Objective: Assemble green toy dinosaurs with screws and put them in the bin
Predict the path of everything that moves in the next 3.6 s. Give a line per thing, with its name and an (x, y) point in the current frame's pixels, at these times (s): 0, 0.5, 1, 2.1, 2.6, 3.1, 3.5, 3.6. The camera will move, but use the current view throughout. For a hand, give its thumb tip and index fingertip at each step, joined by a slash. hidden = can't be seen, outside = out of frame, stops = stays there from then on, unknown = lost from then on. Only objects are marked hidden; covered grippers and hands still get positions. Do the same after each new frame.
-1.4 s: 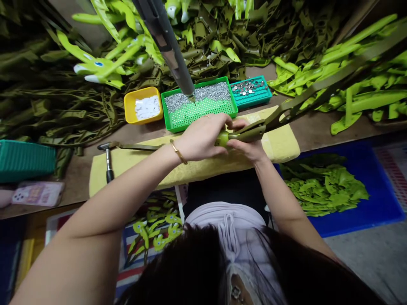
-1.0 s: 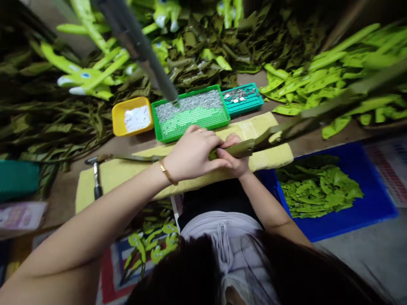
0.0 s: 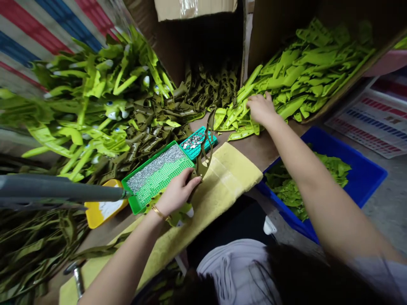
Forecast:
green toy dinosaur bow: (184, 208) (192, 219) (190, 224) (169, 204) (168, 206) (170, 213) (181, 225) (180, 225)
lime green plastic shell half: hidden (219, 160) (213, 165) (215, 156) (217, 153) (215, 157) (214, 170) (213, 171)
left hand: (201, 178)/(198, 174) (207, 180)/(200, 163) (207, 185)/(204, 162) (207, 185)/(201, 161) (206, 192)/(199, 168) (211, 188)/(205, 173) (210, 191)/(208, 184) (209, 192)/(207, 185)
right hand: (247, 104)/(248, 109) (222, 147)/(215, 147) (218, 151)/(209, 152) (207, 172)/(210, 168) (209, 177)/(212, 165) (209, 174)/(209, 167) (260, 124)/(257, 112) (260, 124)/(257, 112)

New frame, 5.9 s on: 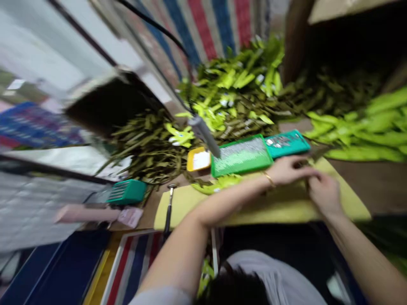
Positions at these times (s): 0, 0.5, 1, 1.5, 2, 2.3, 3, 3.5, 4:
green toy dinosaur bow: (230, 180) (249, 194) (229, 188) (213, 186) stops
lime green plastic shell half: hidden (295, 167) (282, 186) (259, 188) (254, 182) (254, 181) (261, 180) (261, 180) (252, 183)
gray electric screwdriver: (204, 136) (204, 136) (204, 136) (220, 129) (248, 128) (247, 128) (298, 154) (278, 142) (249, 130)
right hand: (307, 168)/(310, 181) (275, 181)/(277, 193) (288, 162)/(283, 173) (210, 146)/(215, 138) (229, 139)/(233, 139) (229, 140)/(234, 141) (275, 158)/(282, 156) (254, 149)/(259, 144) (234, 141)/(236, 137)

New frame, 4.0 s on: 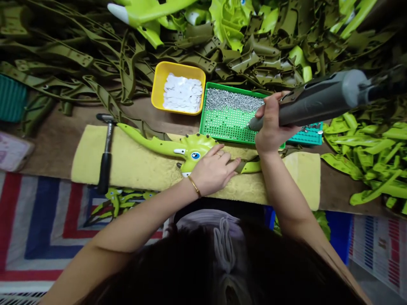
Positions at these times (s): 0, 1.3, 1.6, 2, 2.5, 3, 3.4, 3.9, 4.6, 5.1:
gray electric screwdriver: (312, 100) (353, 115) (349, 197) (322, 189) (312, 95) (361, 97) (341, 158) (316, 99) (293, 144) (295, 153)
left hand: (236, 172)/(240, 160) (237, 171)/(240, 159) (237, 171)/(240, 159) (237, 171)/(239, 159) (237, 172)/(240, 160) (238, 172)/(240, 160) (239, 171)/(240, 159) (234, 172)/(240, 160) (195, 168)/(184, 164) (194, 169)/(184, 166)
right hand: (272, 103)/(275, 95) (322, 115)/(332, 98) (292, 189)/(313, 172) (269, 179)/(290, 163) (271, 99)/(277, 91) (308, 104)/(309, 93) (279, 159)/(289, 145) (284, 101)/(290, 85) (276, 142)/(287, 113) unknown

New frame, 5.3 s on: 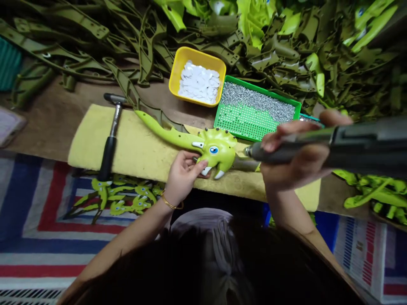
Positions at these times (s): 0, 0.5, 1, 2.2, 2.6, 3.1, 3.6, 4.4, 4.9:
green toy dinosaur bow: (216, 152) (214, 153) (214, 152) (216, 152) (216, 152) (219, 151) (220, 152) (220, 154) (214, 160)
lime green plastic shell half: (274, 161) (282, 158) (282, 160) (281, 159) (280, 160) hidden hidden (284, 162) (272, 166)
gray electric screwdriver: (340, 147) (322, 100) (305, 104) (309, 98) (299, 99) (267, 192) (268, 197) (323, 86) (312, 92)
left hand: (210, 162)/(197, 158) (209, 160)/(197, 159) (209, 160)/(196, 159) (210, 161)/(198, 159) (209, 161)/(198, 159) (217, 174)/(202, 158) (217, 174)/(203, 161) (214, 172)/(210, 160) (215, 174)/(211, 161)
right hand: (287, 152)/(304, 122) (272, 106)/(289, 92) (258, 110)/(271, 97) (270, 100)/(284, 85) (257, 105)/(267, 91) (225, 192)/(242, 154) (219, 192)/(230, 156) (267, 101)/(280, 77) unknown

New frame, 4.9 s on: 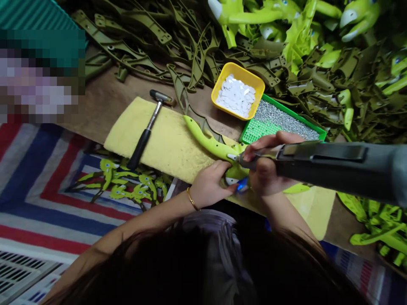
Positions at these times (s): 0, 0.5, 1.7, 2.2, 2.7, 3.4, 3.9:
green toy dinosaur bow: (237, 169) (245, 167) (244, 171) (265, 180) (266, 180) (253, 180) (265, 177)
lime green plastic shell half: (296, 188) (308, 190) (307, 194) (322, 195) (324, 198) (313, 207) (310, 207)
gray electric screwdriver: (380, 139) (366, 141) (338, 168) (347, 111) (341, 110) (377, 138) (278, 120)
left hand: (236, 184)/(234, 170) (233, 185)/(224, 169) (227, 149)/(214, 142) (230, 149)/(215, 143) (227, 146)/(217, 143) (226, 149)/(217, 144) (225, 147)/(213, 148)

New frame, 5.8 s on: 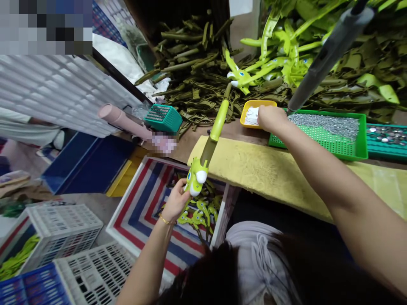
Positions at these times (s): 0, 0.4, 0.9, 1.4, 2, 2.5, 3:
green toy dinosaur bow: (197, 176) (204, 162) (213, 149) (200, 158) (186, 191) (192, 206) (207, 194)
lime green plastic shell half: (220, 119) (221, 101) (224, 93) (205, 102) (195, 139) (213, 161) (223, 151)
small hammer with black grip: (206, 150) (206, 150) (206, 150) (206, 150) (224, 149) (229, 153) (241, 164)
small white plastic horn: hidden (253, 115) (220, 156) (207, 167) hidden hidden hidden
left hand: (199, 190)/(191, 184) (204, 176)/(201, 175) (212, 165)/(214, 169) (199, 174)/(202, 176) (188, 204)/(181, 201) (190, 219)/(182, 214) (206, 207)/(199, 205)
right hand: (254, 115)/(256, 113) (253, 119)/(249, 120) (226, 162)/(221, 160) (209, 156)/(209, 155) (227, 166)/(225, 151) (240, 169)/(236, 156) (252, 185)/(246, 171)

